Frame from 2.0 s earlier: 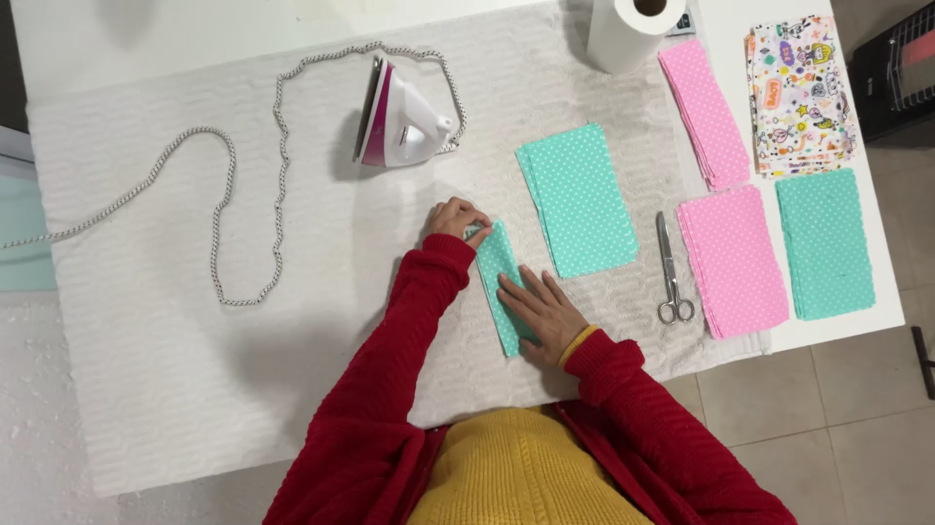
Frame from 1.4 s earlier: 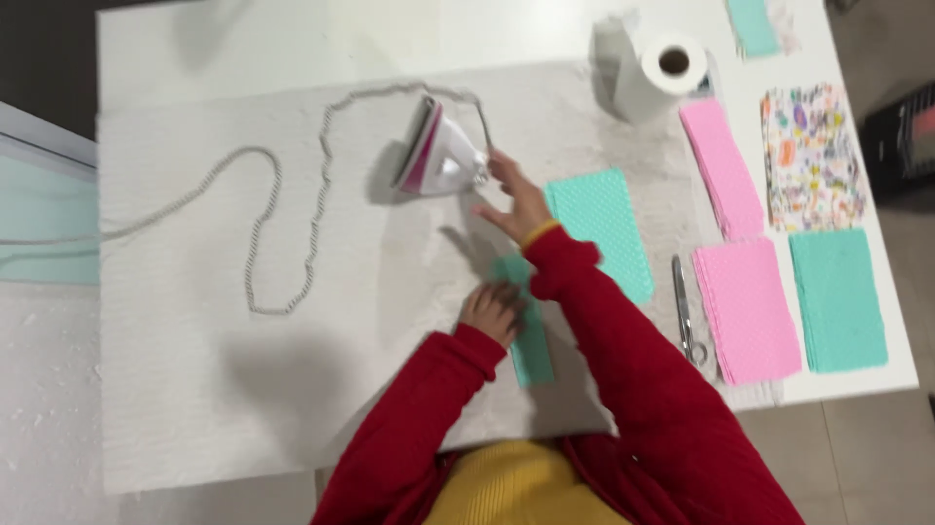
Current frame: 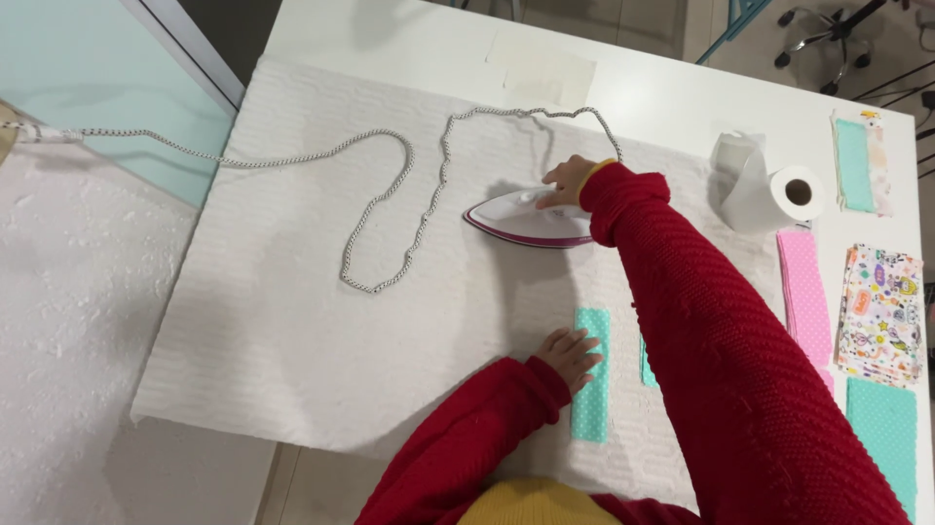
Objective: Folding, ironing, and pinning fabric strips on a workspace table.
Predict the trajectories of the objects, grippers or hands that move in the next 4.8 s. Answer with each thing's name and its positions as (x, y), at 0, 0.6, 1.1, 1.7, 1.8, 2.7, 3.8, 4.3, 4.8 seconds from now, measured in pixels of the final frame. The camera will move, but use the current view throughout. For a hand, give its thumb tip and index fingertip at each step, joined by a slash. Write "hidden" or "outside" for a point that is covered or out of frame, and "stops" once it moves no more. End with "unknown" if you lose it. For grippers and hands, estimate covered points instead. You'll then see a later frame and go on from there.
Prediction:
white and magenta iron: (532, 217) (516, 164) (504, 132) (524, 118) stops
white power plug with cord: hidden outside outside outside outside (4, 44) (388, 194) stops
teal polka-dot fabric piece: (592, 376) (591, 374) (639, 358) (639, 358) (639, 358) (639, 358) (639, 358) (639, 358) (651, 363)
left hand: (588, 378)/(597, 356) (588, 376)/(597, 356) (595, 362)/(606, 343) (514, 352)/(526, 343) (467, 343)/(477, 334) (69, 82)/(97, 107) (490, 308)/(498, 309) (618, 307)/(626, 292) (630, 316)/(632, 303)
right hand: (534, 208)/(545, 183) (543, 171)/(540, 136) (516, 151)/(534, 123) (511, 152)/(525, 129) (344, 115)/(334, 84) (60, 68)/(140, 87) (508, 410)/(506, 393) (665, 471)/(663, 442) (640, 447)/(635, 409)

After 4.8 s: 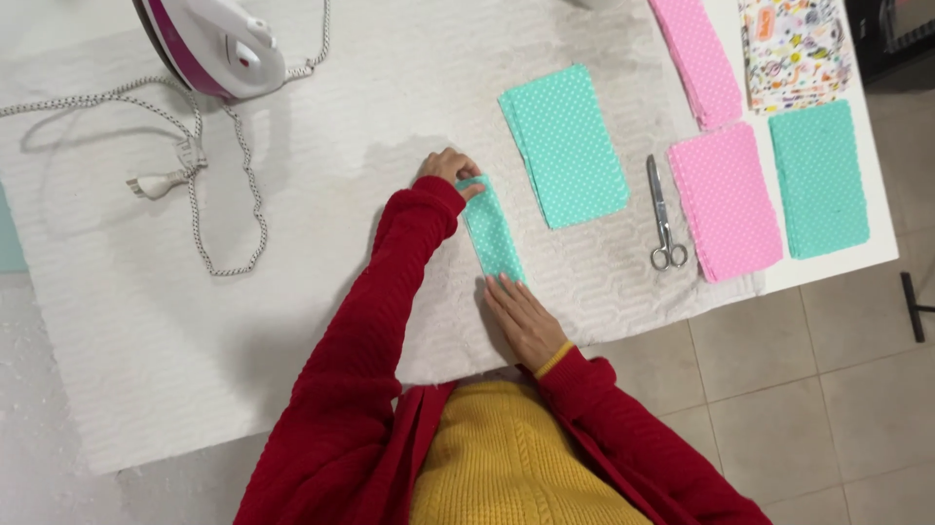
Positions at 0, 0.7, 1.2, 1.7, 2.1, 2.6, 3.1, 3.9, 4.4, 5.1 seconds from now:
metal scissors: (662, 219) (662, 219) (662, 219) (662, 219) (662, 219) (656, 212) (659, 230) (569, 342) (557, 334) (554, 338)
teal polka-dot fabric piece: (491, 236) (489, 231) (489, 234) (491, 240) (497, 248) (507, 247) (516, 243) stops
left hand: (477, 192)/(473, 179) (472, 188)/(468, 179) (470, 191)/(469, 183) (468, 190)/(466, 175) (477, 214)/(479, 208) (521, 303)/(488, 206) (527, 304)/(494, 204) stops
right hand: (512, 318)/(489, 288) (488, 322)/(492, 273) (491, 323)/(492, 278) (496, 321)/(495, 285) (497, 327)/(497, 292) (649, 247)/(660, 236) (667, 247)/(662, 247) (597, 359)/(578, 379) (578, 351)/(560, 367) (566, 361)/(558, 372)

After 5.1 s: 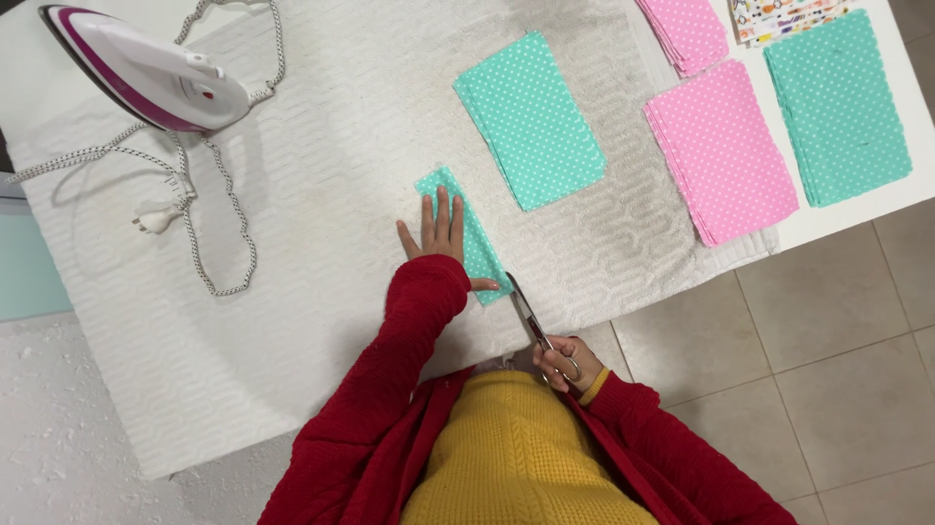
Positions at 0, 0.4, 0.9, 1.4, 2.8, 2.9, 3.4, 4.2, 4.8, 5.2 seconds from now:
metal scissors: (536, 327) (525, 314) (529, 319) (515, 305) (506, 277) (505, 276) (495, 258) (487, 239) (482, 227) (478, 220)
teal polka-dot fabric piece: (473, 239) (470, 237) (467, 238) (464, 239) (460, 236) (461, 235) (458, 235) stops
right hand: (543, 352)/(540, 362) (537, 333)/(526, 350) (531, 343)/(533, 355) (524, 321)/(516, 338) (510, 297)/(510, 311) (510, 297)/(511, 312) (504, 269)/(496, 290) (493, 251)/(492, 270) (486, 236)/(482, 256) (478, 233)/(481, 252)

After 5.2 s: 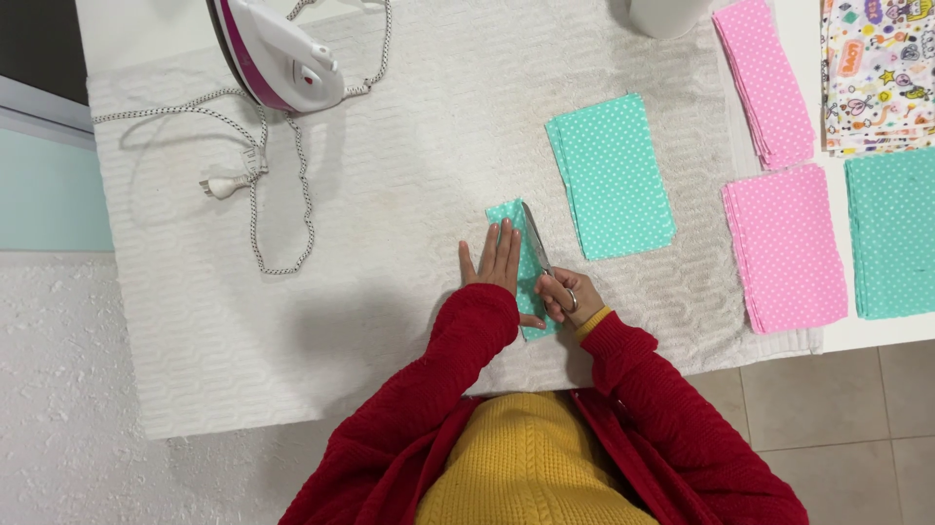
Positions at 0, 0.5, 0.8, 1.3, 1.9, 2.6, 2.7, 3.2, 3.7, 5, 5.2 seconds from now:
metal scissors: (544, 262) (539, 252) (540, 253) (627, 298) (660, 320) (660, 320) (660, 320) (645, 299) (662, 300) (650, 299) (650, 299)
teal polka-dot fabric piece: (524, 270) (525, 270) (526, 270) (519, 272) (583, 244) (701, 113) (714, 102) stops
left hand: (540, 335)/(511, 231) (542, 335)/(512, 232) (542, 335)/(512, 232) (504, 227)/(495, 194) (594, 206)/(590, 185) (678, 65)/(675, 43) (671, 67)/(669, 42) (610, 126)/(612, 100) (608, 127)/(595, 109) (595, 134)/(603, 117) (601, 132)/(606, 112)
right hand: (543, 276)/(539, 293) (541, 266)/(535, 283) (539, 267)/(538, 283) (648, 332)/(643, 293) (581, 280)/(600, 238) (716, 159)/(740, 137) (741, 157)/(767, 137) (658, 313)/(666, 292) (677, 307)/(685, 292) (619, 133)/(617, 126) (619, 130)/(615, 128)

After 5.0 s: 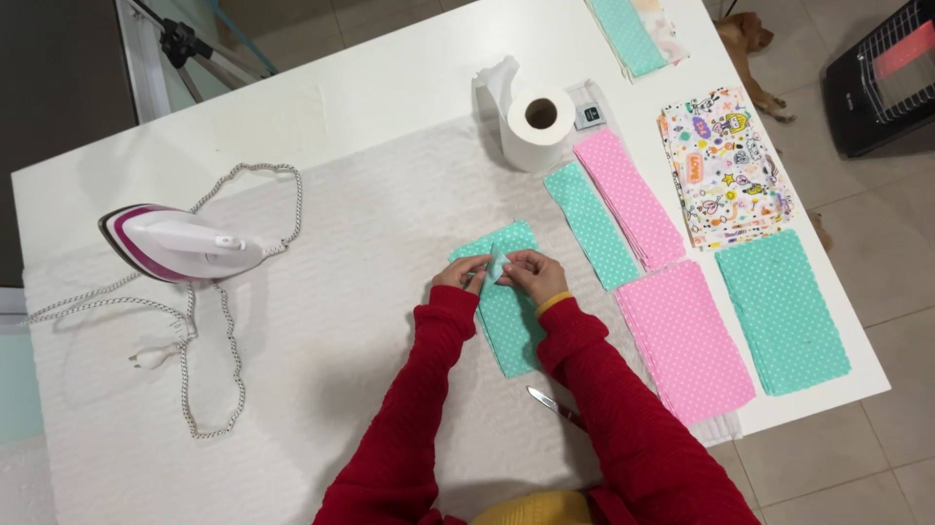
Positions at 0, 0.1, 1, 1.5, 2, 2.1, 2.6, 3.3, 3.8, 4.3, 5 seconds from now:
teal polka-dot fabric piece: (510, 303) (509, 303) (506, 304) (507, 306) (532, 306) (532, 311) (430, 381) (437, 420) (439, 413) (432, 420) (401, 414)
left hand: (483, 274)/(488, 257) (487, 272)/(488, 253) (490, 271)/(476, 237) (477, 268)/(471, 236) (515, 286)/(510, 247) (507, 281)/(508, 257) (381, 397)/(385, 370) (377, 434)/(373, 423) (381, 414)/(374, 410) (374, 426)/(372, 419) (420, 477)/(401, 433)
right hand: (507, 266)/(506, 258) (507, 263)/(505, 259) (498, 267)/(500, 256) (495, 266)/(502, 257) (530, 288)/(543, 268) (536, 283)/(557, 244) (485, 401)/(478, 392) (489, 444)/(485, 432) (483, 419)/(495, 408) (479, 413)/(483, 401) (374, 364)/(366, 353)

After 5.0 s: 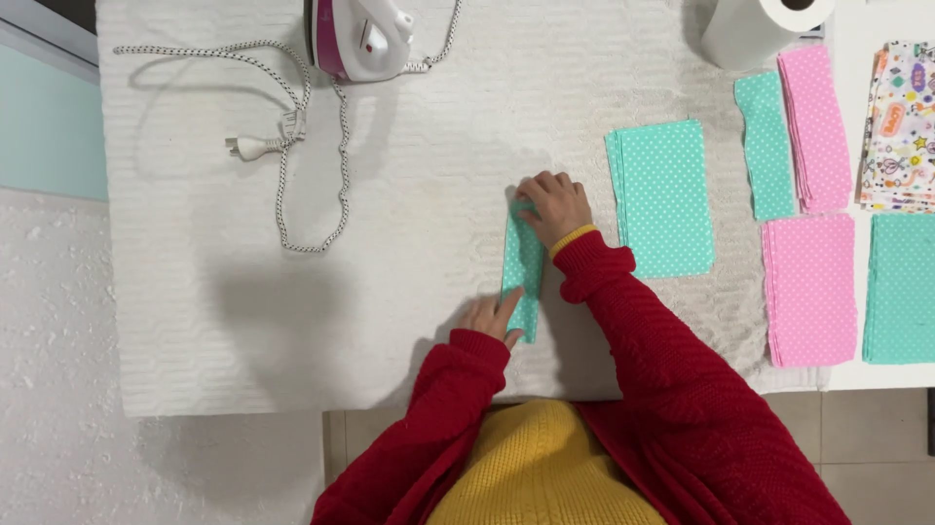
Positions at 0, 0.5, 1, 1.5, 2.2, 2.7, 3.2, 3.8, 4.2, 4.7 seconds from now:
metal scissors: (689, 337) (689, 337) (689, 337) (689, 337) (689, 337) (689, 337) (689, 337) (683, 336) (663, 330) (607, 386)
left hand: (518, 335)/(518, 288) (515, 341)/(542, 266) (513, 338)/(539, 262) (516, 339)/(540, 259) (515, 341)/(544, 245) (515, 341)/(544, 244) (520, 345)/(539, 243) (519, 341)/(543, 238) (509, 336)/(536, 232) (508, 335)/(537, 233)
right hand: (523, 211)/(523, 195) (533, 208)/(536, 189) (526, 211)/(522, 193) (525, 208)/(524, 190) (542, 300)/(542, 293) (547, 329)/(546, 323) (546, 243)/(554, 240) (705, 351)/(700, 338) (701, 393)/(697, 354) (616, 430)/(613, 405)

